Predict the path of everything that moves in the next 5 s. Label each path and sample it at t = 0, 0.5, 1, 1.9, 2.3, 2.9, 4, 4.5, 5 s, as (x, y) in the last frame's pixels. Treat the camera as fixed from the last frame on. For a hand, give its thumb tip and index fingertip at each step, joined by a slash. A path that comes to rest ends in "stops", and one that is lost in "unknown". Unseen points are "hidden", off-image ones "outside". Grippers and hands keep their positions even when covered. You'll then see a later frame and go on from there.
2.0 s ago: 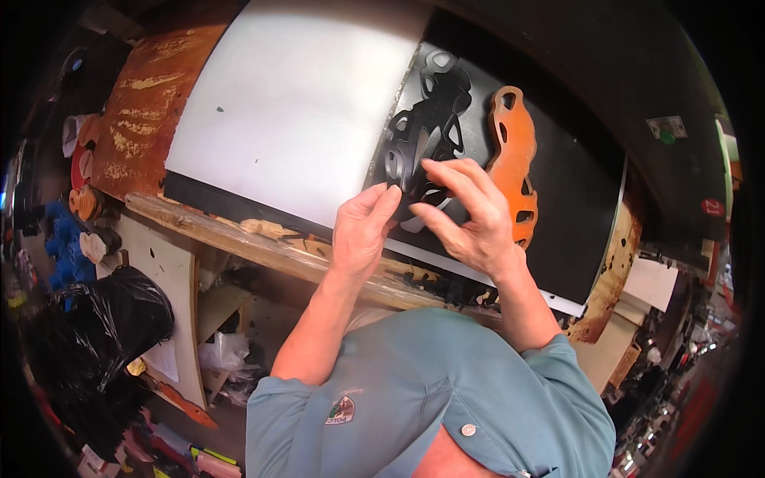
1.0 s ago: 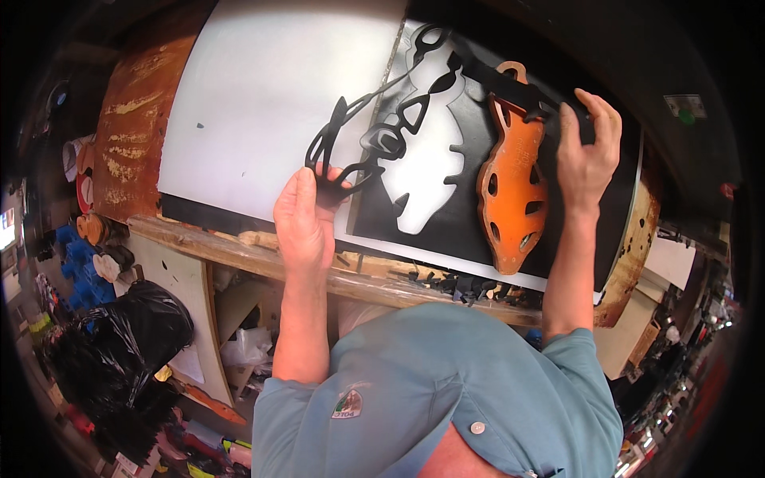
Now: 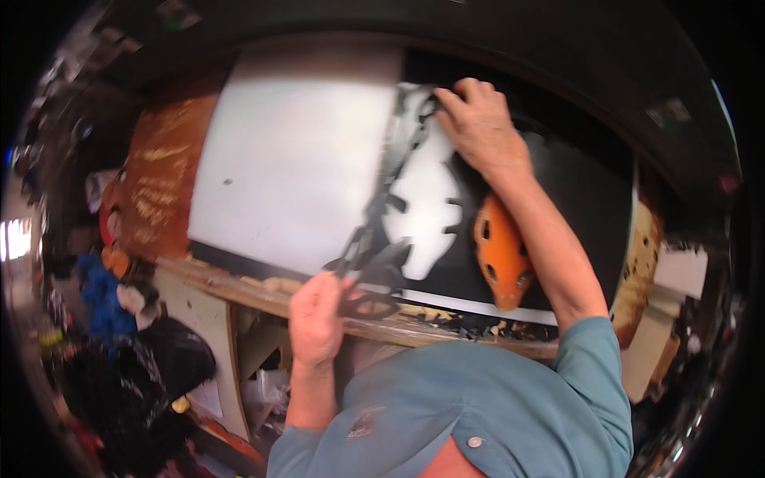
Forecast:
orange cutting die: (498, 233) (498, 233) (498, 233) (498, 233) (520, 193) (501, 171) (489, 163) (494, 163) (447, 154)
black lattice cutout piece: (377, 245) (357, 244) (261, 128) (174, 168) stops
wooden sliding tray with white cutting board: (377, 197) (377, 197) (377, 197) (377, 197) (377, 197) (377, 197) (377, 197) (377, 197) (469, 207)
left hand: (330, 278)/(349, 287) (311, 276)/(341, 281) (160, 114)/(194, 118) (169, 221)/(155, 226) (333, 176)/(331, 155) (484, 107)/(488, 79) (372, 146)/(392, 143) (395, 161)/(392, 146) (444, 282)/(429, 291)
right hand: (445, 116)/(442, 94) (438, 128)/(447, 125) (452, 105)/(450, 93) (469, 91)/(469, 75) (515, 219)/(552, 184) (490, 237)/(525, 189) (489, 229)/(514, 184) (482, 227)/(521, 176) (526, 226)/(550, 198)

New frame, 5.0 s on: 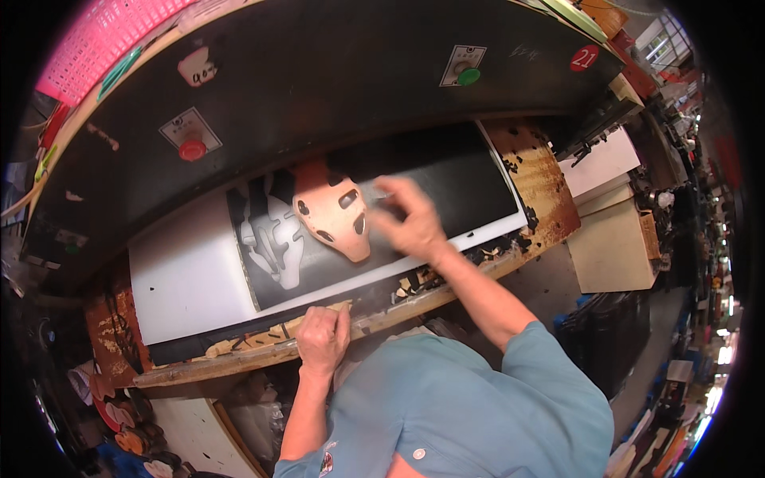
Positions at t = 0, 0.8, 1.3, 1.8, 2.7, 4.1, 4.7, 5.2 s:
orange cutting die: (329, 206) (329, 206) (329, 206) (329, 206) (407, 229) (438, 224) (442, 212) (453, 209)
black lattice cutout piece: hidden hidden hidden hidden (387, 311) (355, 398) (226, 429) (193, 381)
wooden sliding tray with white cutting board: (335, 239) (356, 240) (361, 238) (352, 301) (338, 335) stops
left hand: (345, 308)/(337, 322) (326, 251)/(316, 275) (324, 256)/(314, 277) (372, 351)/(366, 369) (407, 341)/(368, 309) (336, 430)/(345, 429) (157, 427)/(167, 413) (194, 418)/(202, 417)
right hand: (372, 219)/(378, 183) (462, 217)/(465, 221) (460, 225)/(462, 225) (435, 298)/(442, 261) (425, 325)/(407, 275) (434, 315)/(447, 268) (434, 310)/(446, 262) (440, 306)/(448, 259)

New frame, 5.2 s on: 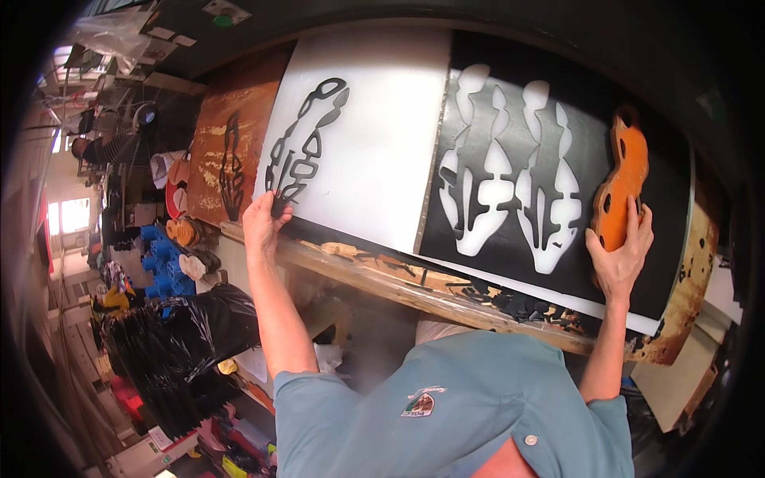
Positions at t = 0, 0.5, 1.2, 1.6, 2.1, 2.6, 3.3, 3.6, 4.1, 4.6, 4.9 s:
orange cutting die: (624, 179) (623, 181) (620, 184) (615, 186) (609, 185) (606, 213) (609, 209) (611, 207) (613, 205) (588, 275) (568, 280)
black lattice cutout piece: (301, 143) (261, 138) (218, 181) stops
wooden sliding tray with white cutting board: (442, 173) (442, 173) (442, 173) (442, 173) (442, 173) (507, 193) (537, 187) (541, 174) (537, 175) (493, 246) (493, 246)
left hand: (269, 190)/(279, 194) (220, 185)/(227, 183) (277, 147)/(272, 137) (563, 205)/(567, 174) (563, 200)/(571, 178) (529, 308)/(527, 313) (568, 231)/(549, 241) (564, 227)/(546, 239) (549, 251)/(534, 261) (519, 354)/(513, 357) (531, 274)/(539, 252)
right hand: (595, 235)/(631, 196) (602, 232)/(633, 194) (587, 234)/(625, 198) (587, 241)/(619, 201) (577, 238)/(616, 194) (581, 253)/(628, 219) (641, 268)/(643, 273) (643, 270)/(643, 271) (626, 285)/(627, 285) (562, 323)/(611, 296) (531, 327)/(573, 293)

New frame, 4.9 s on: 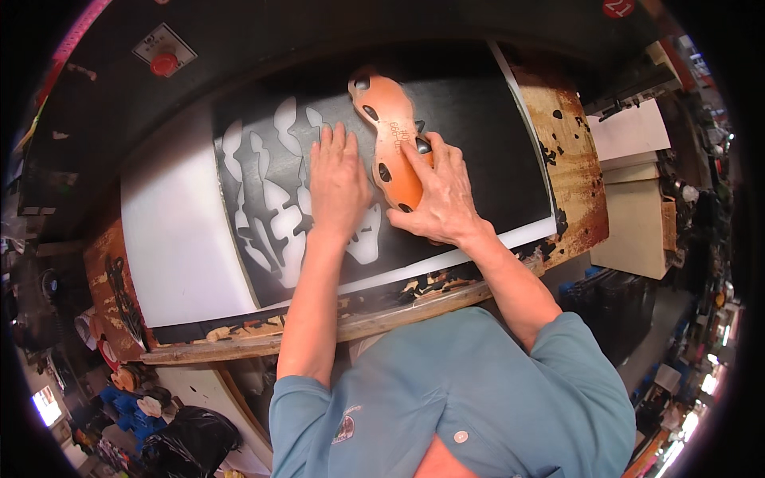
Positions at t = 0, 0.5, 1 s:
orange cutting die: (392, 137) (438, 125) (481, 122)
black lattice cutout piece: hidden (422, 126) (407, 159)
left hand: (355, 157)/(349, 134) (424, 181)/(391, 139) (401, 197)/(413, 193)
right hand: (397, 207)/(408, 145) (460, 160)/(444, 118) (523, 148)/(474, 113)

